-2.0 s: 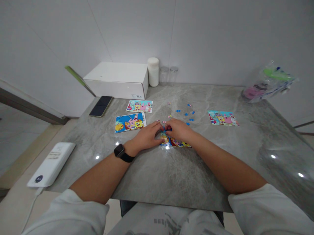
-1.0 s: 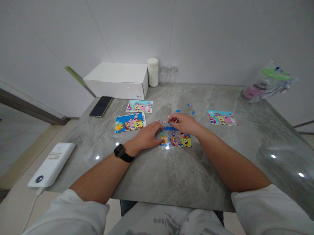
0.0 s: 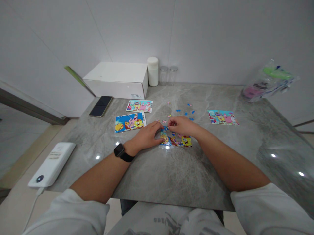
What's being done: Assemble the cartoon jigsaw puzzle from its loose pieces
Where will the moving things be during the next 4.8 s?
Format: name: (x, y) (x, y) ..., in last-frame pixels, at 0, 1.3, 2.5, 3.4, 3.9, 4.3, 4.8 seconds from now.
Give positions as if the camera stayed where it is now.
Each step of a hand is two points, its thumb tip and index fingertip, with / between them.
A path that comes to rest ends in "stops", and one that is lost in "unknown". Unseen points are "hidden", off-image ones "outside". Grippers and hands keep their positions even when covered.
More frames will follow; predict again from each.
left hand: (164, 140)/(165, 131) (163, 140)/(166, 130) (164, 140)/(166, 130) (164, 140)/(166, 130) (164, 140)/(166, 131) (165, 137)/(166, 129) (164, 131)/(163, 132)
right hand: (170, 128)/(169, 128) (169, 134)/(167, 134) (173, 135)/(170, 135) (173, 134)/(170, 134) (172, 133)/(170, 134) (170, 132)/(169, 131) (167, 129)/(166, 129)

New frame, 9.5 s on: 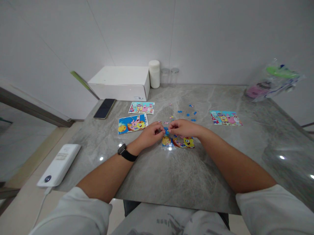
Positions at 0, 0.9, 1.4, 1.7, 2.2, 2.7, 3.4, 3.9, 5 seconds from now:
blue puzzle piece: (167, 131) (165, 129) (167, 130) (168, 130) (179, 123) (200, 125) stops
yellow and pink puzzle piece: (172, 117) (172, 117) (172, 117) (172, 117) (172, 117) (172, 117) (172, 117) (172, 117) (167, 128)
left hand: (165, 132)/(164, 134) (164, 131)/(164, 133) (162, 134)/(166, 131) (162, 134)/(165, 130) (161, 132)/(165, 130) (162, 132)/(165, 129) (160, 130)/(162, 127) (159, 130)/(160, 128) (166, 130)/(164, 132)
right hand: (168, 134)/(170, 134) (166, 131)/(167, 130) (172, 131)/(169, 131) (173, 132)/(170, 132) (181, 122)/(179, 123) (202, 127)/(201, 126) (185, 115)/(183, 114) (174, 117)/(172, 117) (167, 128)/(169, 128)

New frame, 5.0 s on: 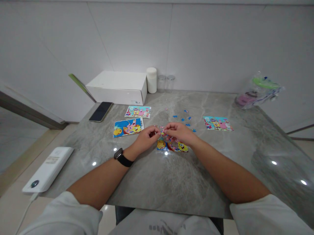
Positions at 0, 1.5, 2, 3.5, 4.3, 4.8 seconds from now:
yellow and pink puzzle piece: (162, 132) (176, 140) stops
left hand: (161, 134)/(160, 136) (169, 154)/(173, 154) (173, 162)/(180, 159) (171, 163)/(178, 161) stops
right hand: (162, 132)/(165, 132) (178, 141)/(177, 142) (179, 143)/(177, 144) (178, 145)/(176, 143) (178, 142)/(178, 141) (178, 142)/(178, 141)

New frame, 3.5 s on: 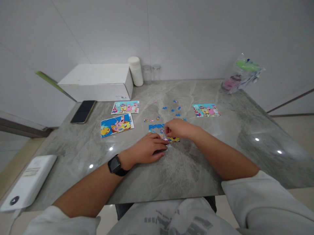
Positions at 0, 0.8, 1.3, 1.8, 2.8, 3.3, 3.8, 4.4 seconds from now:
pink puzzle piece: (152, 120) (152, 120) (152, 120) (152, 120) (151, 120) (149, 121) (160, 119) (161, 119)
left hand: (163, 154)/(169, 151) (164, 154)/(169, 151) (163, 154)/(169, 151) (145, 124)/(147, 125) (137, 118)/(140, 118) (138, 118)/(141, 119) (150, 123)/(151, 125) (160, 124)/(158, 127)
right hand: (169, 136)/(168, 135) (169, 133)/(169, 132) (169, 134)/(169, 132) (165, 119)/(165, 119) (153, 122)/(151, 120) (152, 122)/(150, 121) (160, 121)/(160, 119) (163, 121)/(163, 118)

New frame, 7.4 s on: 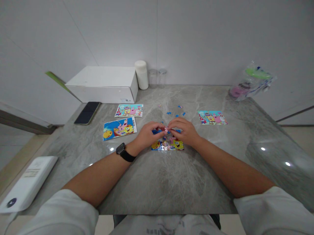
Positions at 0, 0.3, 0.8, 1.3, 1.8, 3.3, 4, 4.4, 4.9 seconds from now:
pink puzzle piece: (166, 130) (166, 129) (167, 133) (166, 130) (165, 127) (167, 137) (169, 138) stops
left hand: (167, 133)/(165, 131) (167, 133)/(165, 130) (167, 136)/(166, 132) (164, 132)/(164, 130) (164, 129)/(163, 130) (166, 139)/(167, 140) (168, 142)/(167, 139) stops
right hand: (169, 130)/(167, 131) (171, 127)/(168, 125) (169, 130)/(167, 129) (168, 131)/(167, 129) (166, 130)/(167, 128) (170, 138)/(167, 137) (174, 140)/(173, 138) stops

